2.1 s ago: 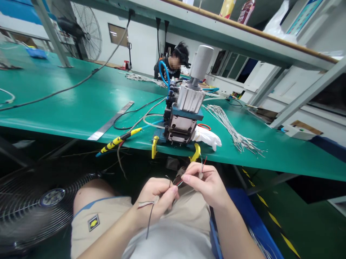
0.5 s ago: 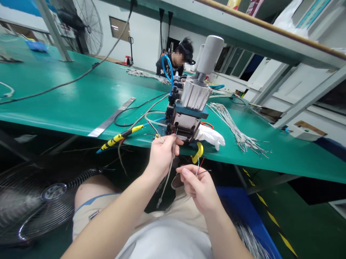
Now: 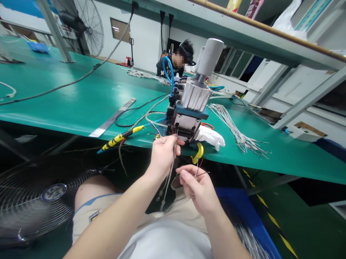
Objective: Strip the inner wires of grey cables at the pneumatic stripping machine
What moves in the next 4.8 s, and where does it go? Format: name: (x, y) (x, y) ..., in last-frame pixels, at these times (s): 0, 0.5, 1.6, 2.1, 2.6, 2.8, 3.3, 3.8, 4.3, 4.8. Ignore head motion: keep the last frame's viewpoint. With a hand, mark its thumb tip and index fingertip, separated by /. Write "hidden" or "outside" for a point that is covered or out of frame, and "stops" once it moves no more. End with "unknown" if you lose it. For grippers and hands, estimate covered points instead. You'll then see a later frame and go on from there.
bunch of grey cables with coloured inner wires: (172, 164) (172, 164) (160, 182) (161, 192) (162, 194) (162, 195) (170, 194) (162, 186) (154, 179) (156, 183)
grey cable with coloured inner wires: (185, 178) (186, 178) (199, 179) (199, 181) (200, 181) (198, 181) (193, 190) (178, 182) stops
left hand: (179, 134)/(183, 144) (179, 134)/(183, 144) (174, 168)/(181, 180) (177, 180)/(181, 198) (179, 179)/(178, 201) (179, 180)/(179, 201) (187, 195)/(192, 196) unknown
right hand: (181, 170)/(177, 172) (180, 171)/(177, 174) (188, 173)/(183, 168) (182, 174)/(183, 178) (182, 173)/(182, 181) (180, 175)/(179, 177) (173, 185)/(170, 191) (183, 174)/(178, 162) (178, 176)/(181, 172) (180, 167)/(180, 174)

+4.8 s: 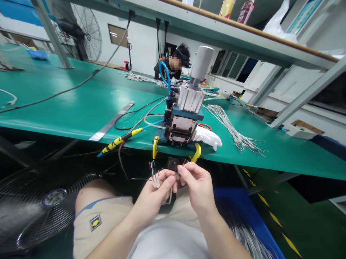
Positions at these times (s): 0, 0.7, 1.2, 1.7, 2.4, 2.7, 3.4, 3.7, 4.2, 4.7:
bunch of grey cables with coloured inner wires: (156, 183) (158, 192) (158, 192) (158, 196) (155, 191) (153, 183) (156, 189) (155, 189) (151, 188) (154, 190)
left hand: (176, 175)/(176, 185) (176, 180)/(178, 183) (177, 180)/(177, 184) (175, 183)/(175, 185) (175, 177)/(173, 183) stops
right hand: (179, 168)/(179, 174) (181, 167)/(177, 170) (175, 176)/(177, 177) (198, 156)/(200, 157) (176, 175)/(179, 181) (180, 184)/(178, 187) (181, 178)/(181, 176) (181, 175)/(181, 179) (215, 156)/(219, 163) (176, 177)/(176, 179)

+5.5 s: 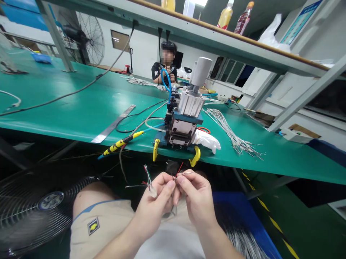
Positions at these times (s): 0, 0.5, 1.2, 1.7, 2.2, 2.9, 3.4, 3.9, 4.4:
bunch of grey cables with coloured inner wires: (152, 192) (152, 189) (153, 192) (150, 191) (152, 193) (154, 199) (160, 204) (159, 209) (155, 192)
grey cable with coloured inner wires: (175, 187) (175, 191) (175, 189) (174, 188) (173, 187) (176, 188) (181, 190) (180, 199) (171, 187)
left hand: (174, 180)/(175, 189) (176, 181)/(176, 196) (175, 182)/(175, 191) (173, 179)/(173, 189) (173, 181)/(174, 191) (175, 185)/(175, 193) (179, 188)/(178, 205) (176, 198)/(179, 205) (174, 177)/(177, 187)
right hand: (179, 177)/(178, 180) (178, 180)/(179, 181) (184, 176)/(182, 177) (181, 176)/(181, 177) (174, 180)/(172, 179) (182, 174)/(180, 176) (185, 178)/(188, 189) (183, 191)/(188, 199) (184, 168)/(176, 168)

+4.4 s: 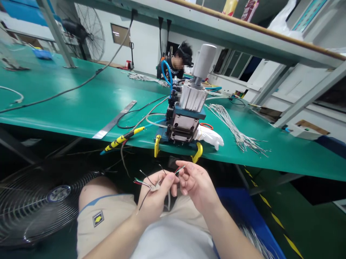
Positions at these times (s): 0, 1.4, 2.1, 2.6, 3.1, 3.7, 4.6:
bunch of grey cables with coloured inner wires: (155, 188) (155, 186) (163, 193) (163, 189) (163, 185) (161, 187) (158, 188)
grey cable with coloured inner wires: (172, 183) (174, 182) (177, 192) (179, 187) (180, 182) (174, 184) (173, 179)
left hand: (174, 173)/(178, 184) (175, 171)/(176, 177) (182, 190)/(180, 194) unknown
right hand: (185, 165)/(177, 164) (178, 168)/(176, 175) (182, 188)/(174, 192) unknown

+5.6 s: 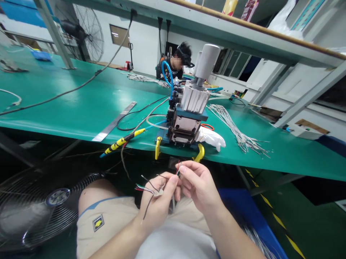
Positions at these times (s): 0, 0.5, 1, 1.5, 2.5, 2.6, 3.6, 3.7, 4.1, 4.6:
bunch of grey cables with coloured inner wires: (158, 194) (161, 198) (156, 187) (161, 190) (161, 191) (159, 191) (158, 195) (156, 192) (152, 187) (153, 186)
grey cable with coloured inner wires: (176, 183) (178, 183) (178, 181) (177, 184) (179, 175) (178, 175) (177, 174) (177, 174) (174, 179) (173, 180)
left hand: (180, 174)/(183, 188) (177, 180)/(183, 187) (182, 174)/(183, 179) (181, 175)/(184, 186) (180, 174)/(182, 176) (178, 173)/(180, 176) (178, 175)/(181, 176) (177, 173)/(179, 175) (175, 171)/(176, 175) (177, 171)/(178, 178)
right hand: (179, 168)/(176, 169) (180, 168)/(180, 171) (186, 171)/(188, 176) (181, 164)/(182, 169) (181, 163)/(180, 168) (182, 164)/(180, 169) (178, 162)/(180, 168) (178, 162)/(179, 168) (179, 159)/(181, 167) (173, 166)/(169, 169)

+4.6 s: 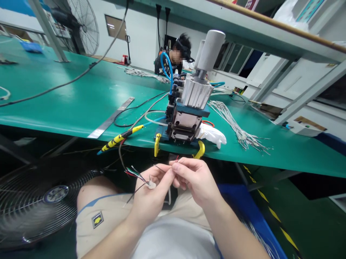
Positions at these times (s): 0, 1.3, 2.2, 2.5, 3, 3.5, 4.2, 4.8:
bunch of grey cables with coloured inner wires: (151, 185) (163, 189) (161, 147) (162, 139) (163, 137) (163, 138) (160, 159) (161, 194)
grey cable with coloured inner wires: (172, 178) (183, 174) (177, 159) (179, 158) (180, 158) (181, 158) (178, 163) (179, 186)
left hand: (177, 169)/(177, 176) (185, 175)/(185, 188) (178, 140)/(181, 149) (178, 132)/(179, 140) (179, 131)/(180, 139) (179, 131)/(180, 139) (180, 146)/(183, 154) (181, 175)/(185, 182)
right hand: (172, 164)/(169, 167) (184, 165)/(190, 174) (187, 146)/(182, 148) (181, 161)/(181, 165) (182, 164)/(180, 167) (183, 164)/(182, 167) (187, 165)/(184, 166) (194, 154)/(192, 156)

